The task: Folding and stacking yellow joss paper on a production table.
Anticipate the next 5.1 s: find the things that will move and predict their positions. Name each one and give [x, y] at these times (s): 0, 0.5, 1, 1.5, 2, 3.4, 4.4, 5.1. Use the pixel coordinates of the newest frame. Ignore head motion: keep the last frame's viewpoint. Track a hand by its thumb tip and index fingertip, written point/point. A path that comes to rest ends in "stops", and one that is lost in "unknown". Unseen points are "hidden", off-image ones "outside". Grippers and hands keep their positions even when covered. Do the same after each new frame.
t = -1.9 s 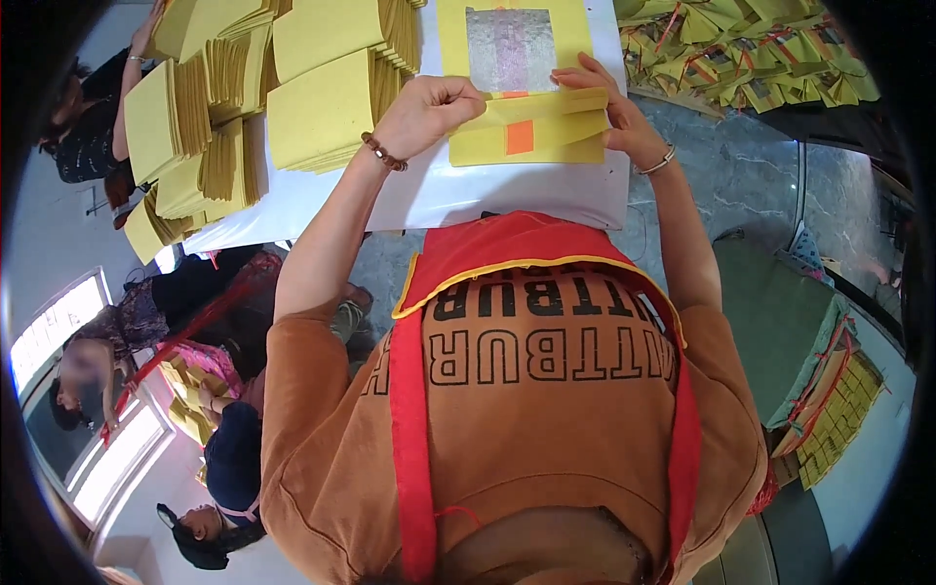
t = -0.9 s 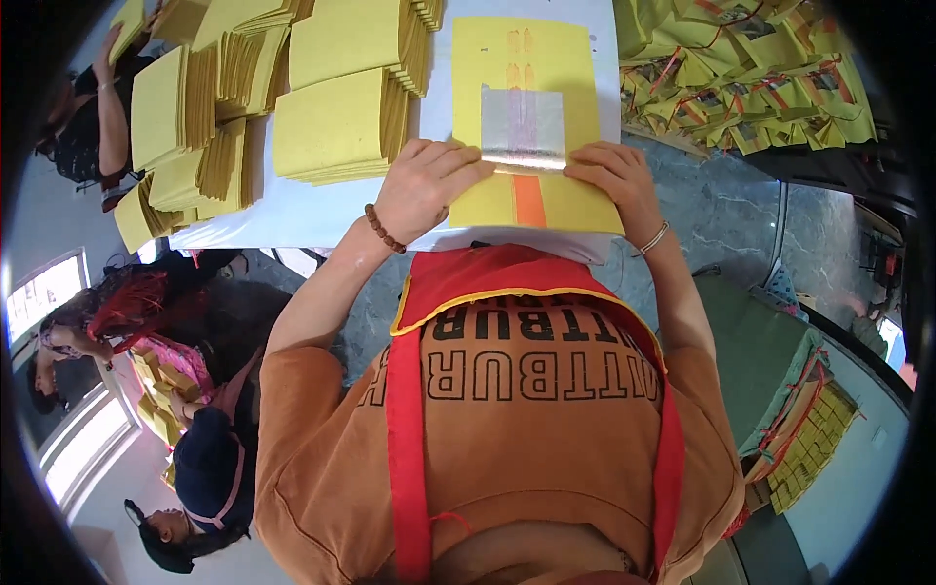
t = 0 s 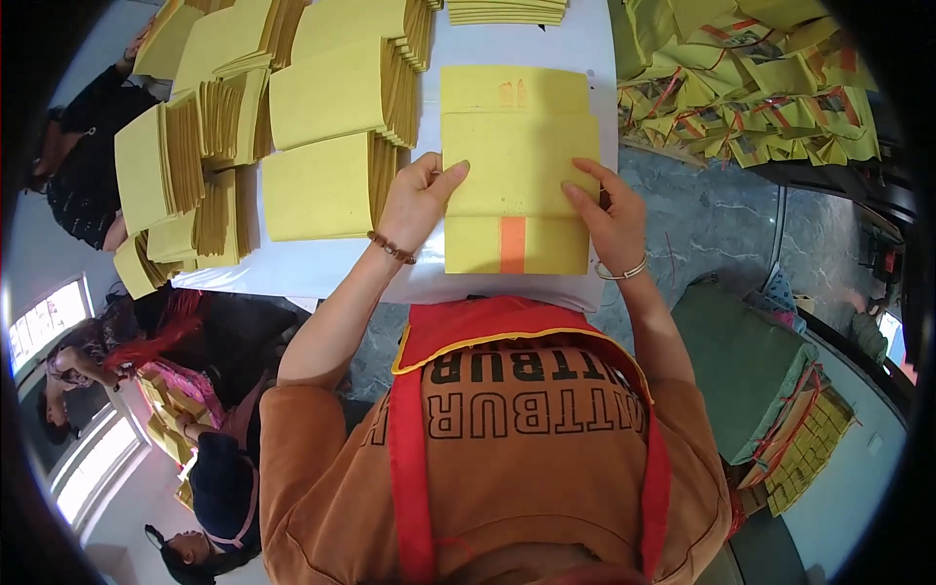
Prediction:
yellow joss paper bundle with silver foil: [518, 165] [517, 162] [517, 160] [517, 160] [514, 161] [521, 145] outside outside
left hand: [463, 170]/[461, 184] [461, 160]/[472, 174] [466, 166]/[446, 196] [453, 160]/[449, 160] [544, 203]/[547, 140] [513, 194]/[532, 169] [526, 256]/[533, 201] [526, 250]/[535, 195]
right hand: [570, 191]/[577, 168] [569, 186]/[578, 161] [569, 183]/[578, 157] [568, 179]/[577, 153] [561, 183]/[577, 146] [640, 169]/[638, 147] outside outside

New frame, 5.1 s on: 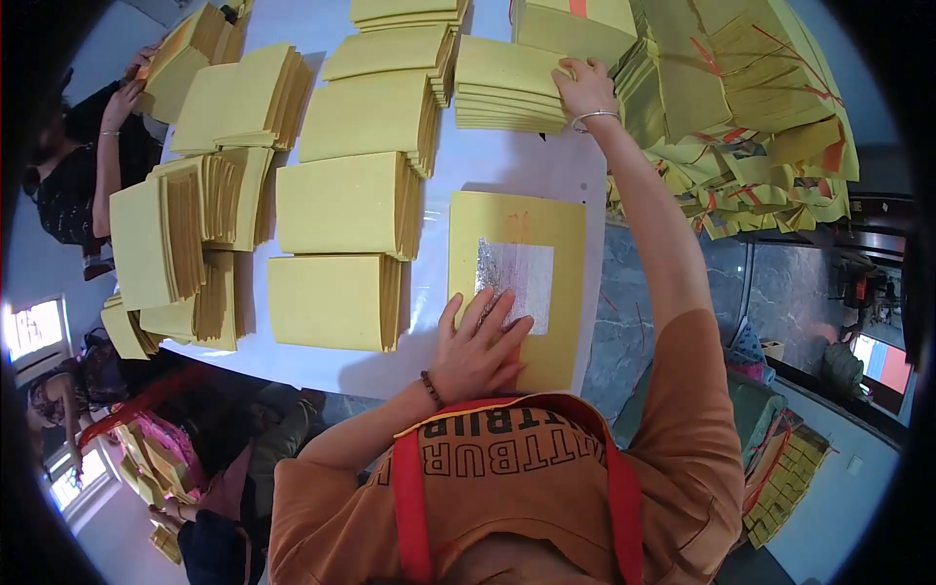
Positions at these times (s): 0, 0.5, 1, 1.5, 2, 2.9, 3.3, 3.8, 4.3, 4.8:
left hand: [517, 367]/[527, 322] [511, 359]/[518, 317] [502, 390]/[511, 346] [501, 376]/[499, 325] [497, 376]/[502, 330] [495, 373]/[494, 327] [485, 377]/[498, 353] [489, 357]/[481, 345] [487, 346]/[480, 339] [490, 361]/[508, 356]
right hand: [556, 76]/[563, 63] [569, 336]/[572, 304] [583, 315]/[592, 276] [563, 327]/[575, 286] [544, 344]/[545, 316] [543, 348]/[545, 324] [542, 350]/[541, 327] [588, 346]/[543, 324] [590, 345]/[544, 320] [537, 347]/[543, 326]

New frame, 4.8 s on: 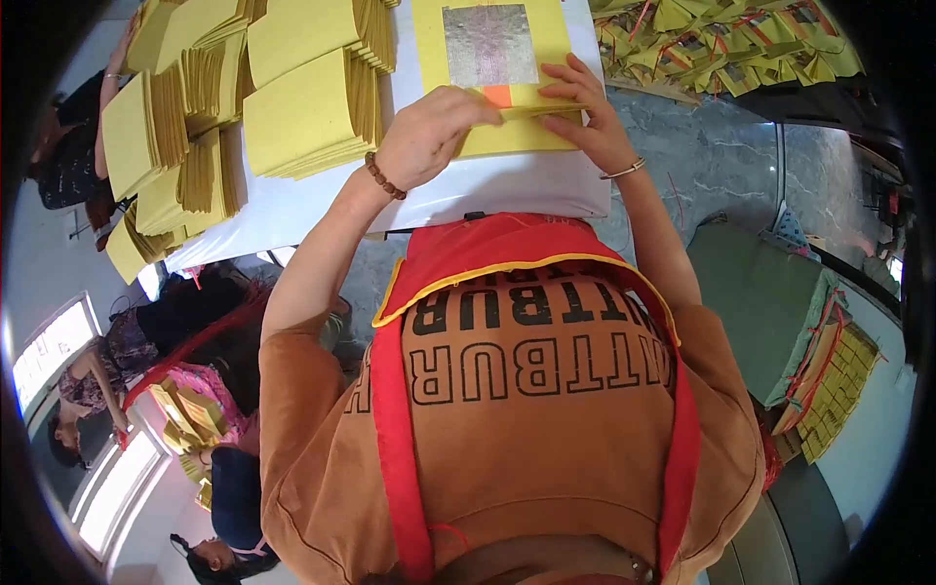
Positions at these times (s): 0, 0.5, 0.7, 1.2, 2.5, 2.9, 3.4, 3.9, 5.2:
yellow joss paper bundle with silver foil: [491, 48] [492, 47] [491, 47] [491, 49] [495, 53] [495, 46] [501, 77] [501, 58] [501, 58]
left hand: [478, 120]/[498, 110] [478, 154]/[503, 127] [474, 142]/[505, 123] [464, 138]/[504, 115] [460, 107]/[468, 71] [460, 105]/[468, 69] [452, 129]/[467, 97] [456, 73]/[453, 71] [530, 78]/[516, 25]
right hand: [542, 126]/[540, 97] [554, 113]/[541, 96] [559, 121]/[543, 93] [544, 131]/[547, 67] [556, 125]/[543, 87] [567, 104]/[542, 73] [575, 123]/[555, 98] [561, 77]/[565, 62] [559, 80]/[562, 59]

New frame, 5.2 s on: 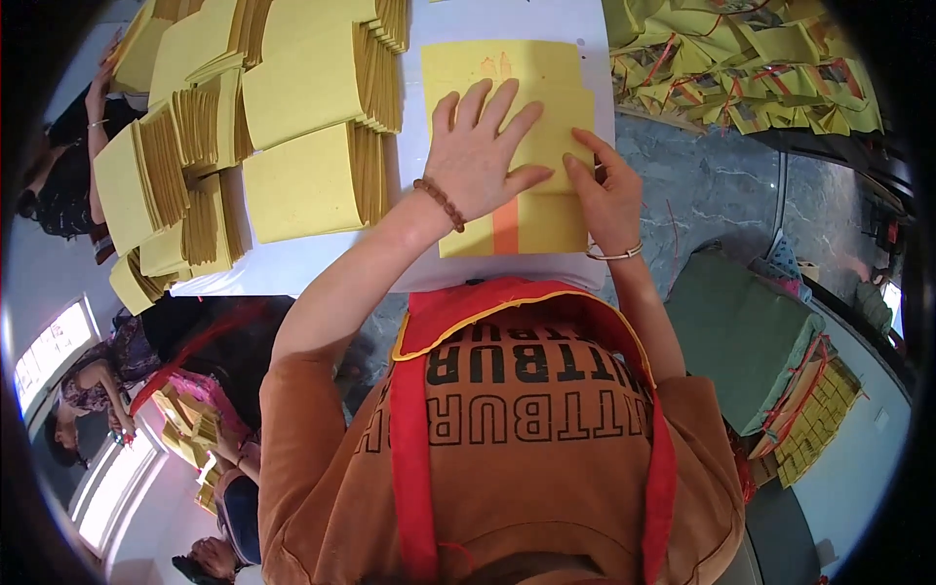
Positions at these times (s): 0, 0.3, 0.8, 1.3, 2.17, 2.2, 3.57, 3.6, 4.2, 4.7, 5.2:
yellow joss paper bundle with silver foil: [512, 137] [508, 137] [510, 142] [514, 140] [520, 63] [523, 32] outside outside hidden hidden hidden
yellow joss paper bundle with silver foil: hidden hidden hidden hidden [500, 148] [500, 148] [500, 148] [500, 148] [500, 148] [500, 167] [502, 165]
left hand: [540, 165]/[532, 103] [534, 176]/[528, 115] [491, 162]/[498, 108] [495, 190]/[498, 128] [500, 145]/[526, 93] [499, 141]/[528, 87] [497, 178]/[515, 144] [497, 179]/[515, 144] [479, 239]/[484, 205] [478, 249]/[481, 224] [479, 227]/[473, 220]
right hand: [569, 164]/[575, 137] [535, 170]/[548, 119] unknown

